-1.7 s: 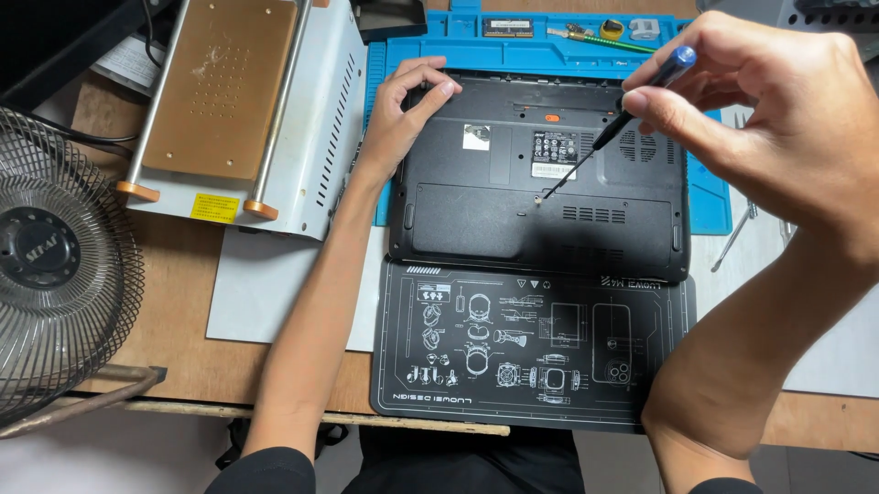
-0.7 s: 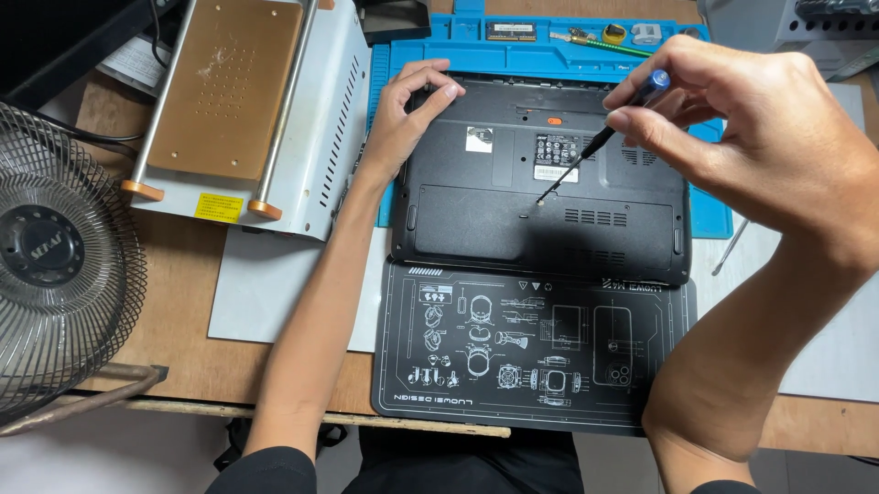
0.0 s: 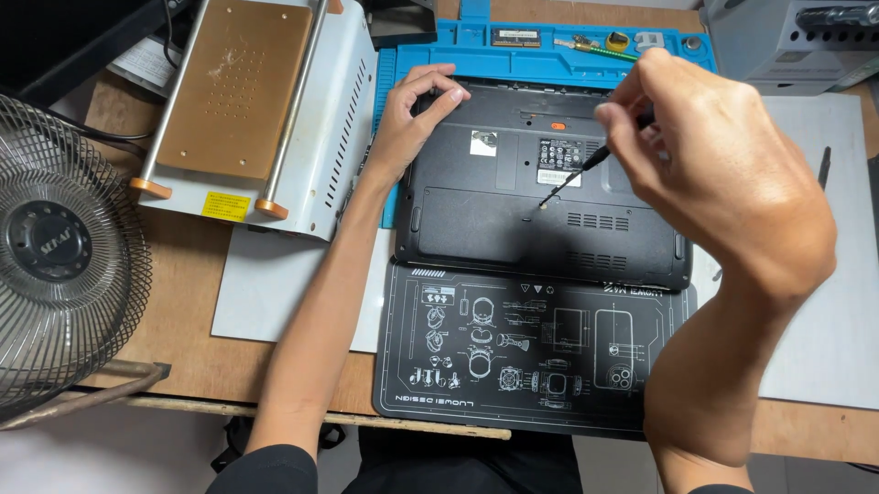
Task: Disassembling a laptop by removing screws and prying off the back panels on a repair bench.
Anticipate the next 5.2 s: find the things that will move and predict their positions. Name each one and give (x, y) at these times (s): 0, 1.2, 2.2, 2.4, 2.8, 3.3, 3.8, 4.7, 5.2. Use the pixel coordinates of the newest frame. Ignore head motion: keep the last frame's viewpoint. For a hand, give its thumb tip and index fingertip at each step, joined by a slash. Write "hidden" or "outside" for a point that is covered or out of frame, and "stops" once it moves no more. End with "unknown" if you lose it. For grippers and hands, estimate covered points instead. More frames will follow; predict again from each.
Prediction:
right hand: (611, 115)/(641, 129) (617, 155)/(613, 134) (610, 155)/(602, 112) (603, 145)/(618, 112) (602, 142)/(603, 115) (593, 153)/(610, 119) (606, 144)/(601, 117) (622, 157)/(622, 129) (635, 169)/(613, 140)

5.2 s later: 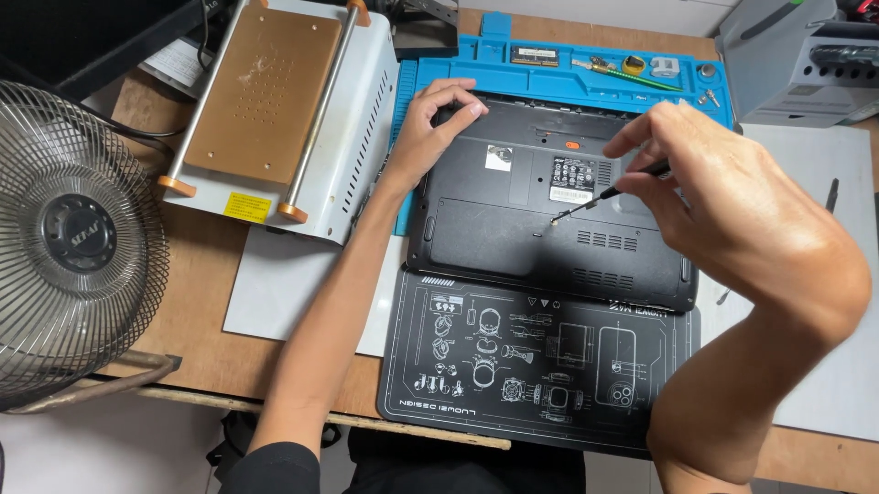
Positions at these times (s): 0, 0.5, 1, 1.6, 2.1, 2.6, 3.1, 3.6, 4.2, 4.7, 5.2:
left hand: (480, 110)/(485, 113) (479, 108)/(485, 114) (479, 109)/(484, 114) (480, 110)/(486, 115) (481, 109)/(486, 114) (483, 113)/(485, 115) (482, 113)/(482, 112) (483, 112)/(480, 113) (480, 99)/(481, 103) (512, 109)/(519, 108) (515, 130)/(527, 124)
right hand: (648, 193)/(628, 165) (634, 184)/(629, 152) (618, 183)/(626, 146) (628, 189)/(621, 150) (629, 173)/(620, 160) (615, 160)/(631, 157) (638, 192)/(633, 152) (611, 206)/(614, 144) (606, 208)/(619, 182) (606, 204)/(618, 184) (600, 197)/(616, 184)

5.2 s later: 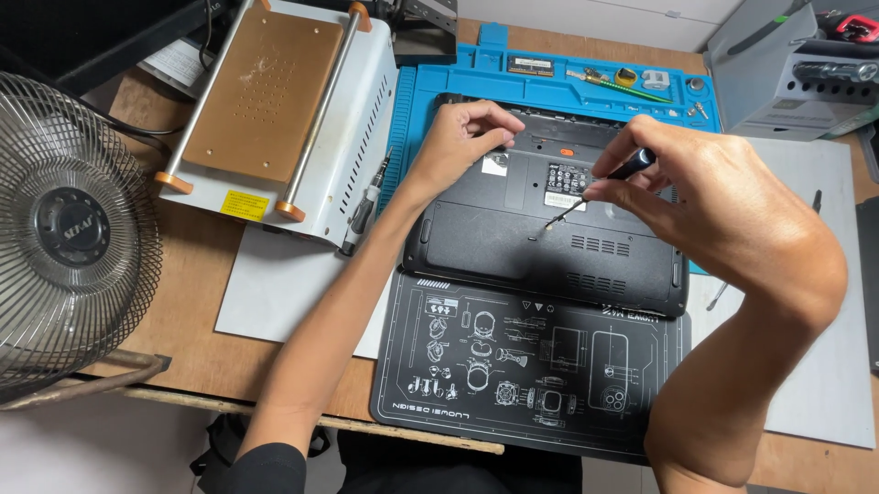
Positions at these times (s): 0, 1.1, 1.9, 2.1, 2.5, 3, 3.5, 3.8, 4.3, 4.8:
black precision screwdriver with blue cap: (600, 187) (639, 123) (634, 123) (634, 124) (635, 123) (637, 126) (643, 136) (643, 143) (749, 195) (766, 210)
left hand: (512, 135)/(524, 129) (535, 171)/(550, 160) (533, 169)/(548, 159) (532, 170)/(547, 159) (533, 170)/(548, 160) (532, 175)/(546, 159) (532, 160)/(549, 141) (533, 158)/(550, 143) stops
right hand: (594, 198)/(610, 185) (651, 109)/(668, 85) (645, 114)/(664, 92) (646, 113)/(665, 91) (650, 108)/(673, 91) (648, 114)/(672, 96) (658, 113)/(674, 114) (653, 124)/(675, 122) (773, 184)/(787, 161) (783, 197)/(798, 181)

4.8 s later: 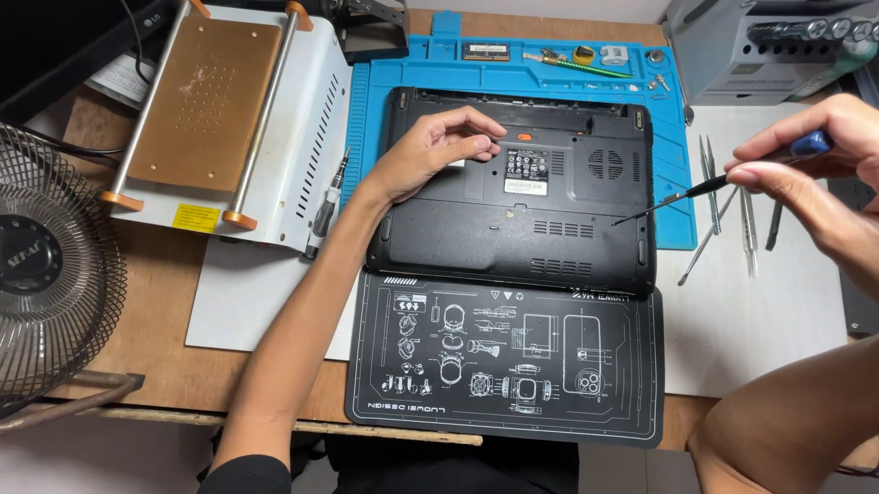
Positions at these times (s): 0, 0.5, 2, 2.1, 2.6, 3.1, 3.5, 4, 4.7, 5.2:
black precision screwdriver with blue cap: (717, 182) (707, 190) (677, 178) (675, 177) (673, 182) (679, 188) (685, 192) (687, 194) (681, 193) (676, 195)
right hand: (732, 168)/(746, 149) (721, 182)/(735, 156) (687, 170)/(700, 154) (682, 167)/(704, 155) (679, 143)/(704, 159) (679, 154)/(700, 146) (681, 157)/(708, 144) (686, 171)/(714, 160) (686, 174)/(698, 160) (678, 179)/(690, 151)

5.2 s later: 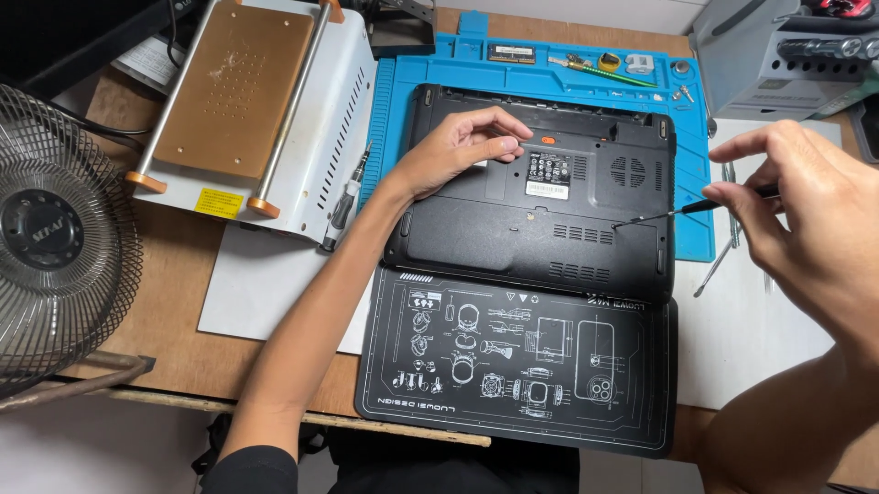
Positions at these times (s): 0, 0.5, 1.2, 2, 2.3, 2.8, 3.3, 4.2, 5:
right hand: (707, 188)/(722, 161) (717, 190)/(728, 172) (702, 183)/(725, 163) (704, 192)/(701, 152) (692, 182)/(714, 155) (698, 178)/(719, 151) (696, 190)/(699, 159) (691, 184)/(702, 149) (699, 183)/(693, 157)

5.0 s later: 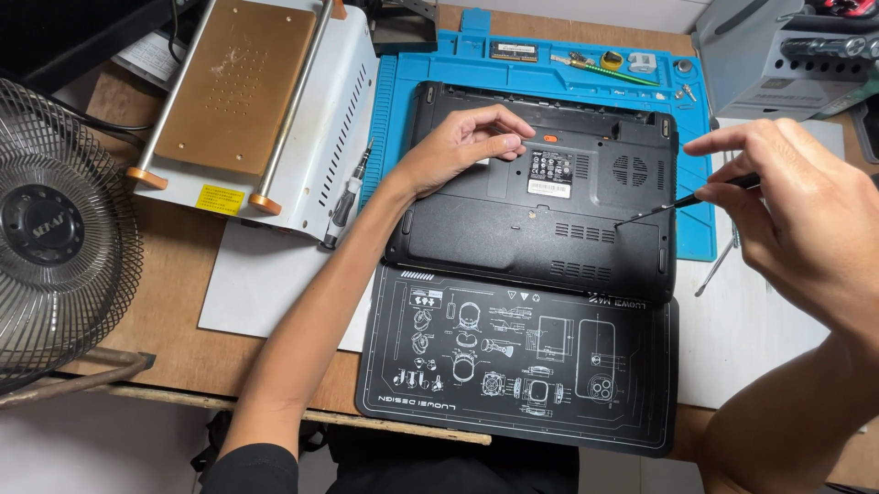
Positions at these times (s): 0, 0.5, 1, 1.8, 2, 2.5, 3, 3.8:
black precision screwdriver with blue cap: (694, 199) (696, 192) (696, 195) (704, 174) (699, 178) (799, 105) (717, 99) (677, 76)
right hand: (702, 181)/(697, 156) (700, 173)/(707, 153) (699, 173)/(715, 162) (693, 148)/(729, 128) (701, 168)/(717, 129) (819, 88)/(834, 58) (751, 77)/(764, 46) (698, 59)/(740, 33)

